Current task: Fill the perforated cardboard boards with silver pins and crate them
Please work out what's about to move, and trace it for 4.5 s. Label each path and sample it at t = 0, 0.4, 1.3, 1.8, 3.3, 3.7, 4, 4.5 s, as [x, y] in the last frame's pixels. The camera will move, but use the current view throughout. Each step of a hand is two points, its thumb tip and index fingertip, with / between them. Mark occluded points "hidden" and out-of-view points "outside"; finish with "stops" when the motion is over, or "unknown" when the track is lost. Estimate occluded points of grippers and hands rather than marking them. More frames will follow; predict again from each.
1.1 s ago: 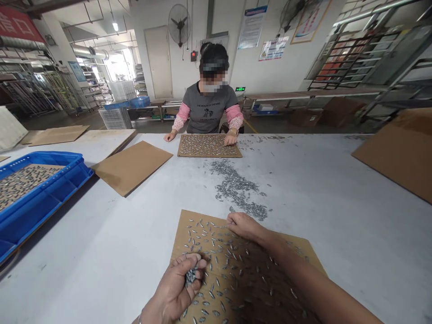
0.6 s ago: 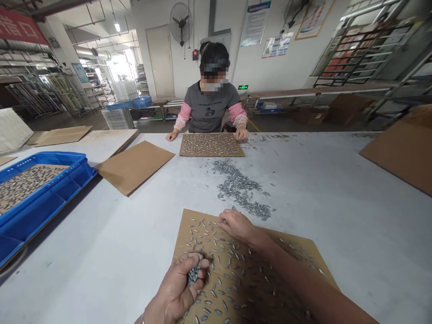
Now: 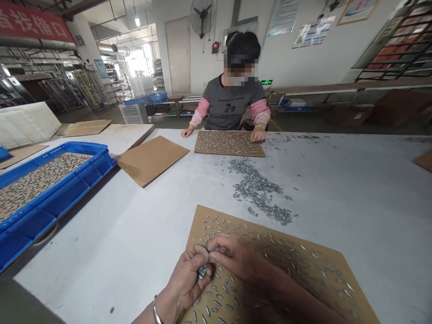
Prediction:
handful of silver pins: [202, 270] [201, 266] [192, 258] [193, 255] outside outside outside outside
left hand: [213, 255]/[207, 257] [210, 250]/[210, 253] [201, 239]/[201, 248] [196, 234]/[198, 243] outside/[213, 311] [211, 311]/[210, 312] outside outside
right hand: [215, 251]/[214, 256] [211, 249]/[210, 255] [208, 237]/[208, 242] [198, 235]/[199, 241] [232, 262]/[230, 270] unknown

